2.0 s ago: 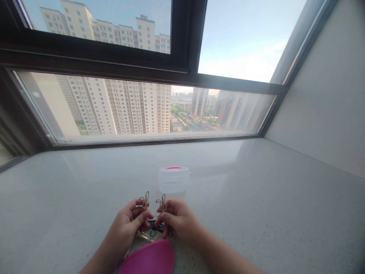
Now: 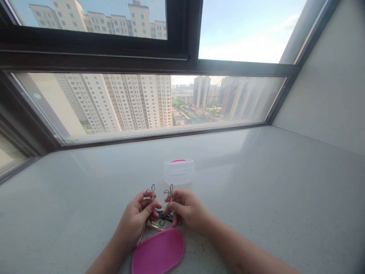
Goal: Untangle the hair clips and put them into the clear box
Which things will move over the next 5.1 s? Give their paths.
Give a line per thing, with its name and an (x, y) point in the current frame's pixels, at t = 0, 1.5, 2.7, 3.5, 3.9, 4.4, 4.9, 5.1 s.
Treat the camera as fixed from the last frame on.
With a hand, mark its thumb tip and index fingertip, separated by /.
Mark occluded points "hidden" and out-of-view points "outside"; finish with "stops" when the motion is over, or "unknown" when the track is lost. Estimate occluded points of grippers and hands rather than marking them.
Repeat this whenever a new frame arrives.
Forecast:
left hand: (159, 201)/(155, 198) (160, 201)/(157, 198) (162, 203)/(161, 198) (160, 201)/(160, 194) (155, 201)/(158, 192) stops

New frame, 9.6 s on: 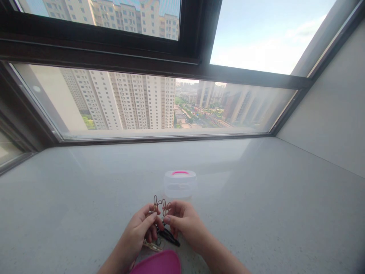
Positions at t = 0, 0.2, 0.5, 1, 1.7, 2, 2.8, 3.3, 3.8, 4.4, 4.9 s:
gold wire bunny hair clip: (156, 207) (157, 207) (156, 207) (154, 209) (154, 209) (155, 209) (154, 209) (154, 208) (152, 208) (157, 208) (162, 211)
left hand: (160, 212)/(160, 216) (160, 212)/(159, 216) (160, 214)/(159, 215) (159, 217)/(159, 214) (160, 218)/(158, 218) (159, 218)/(158, 218) (158, 219)/(158, 216) (158, 217)/(158, 215) (159, 216)/(158, 215) (162, 216)/(161, 216) (166, 218)/(168, 219)

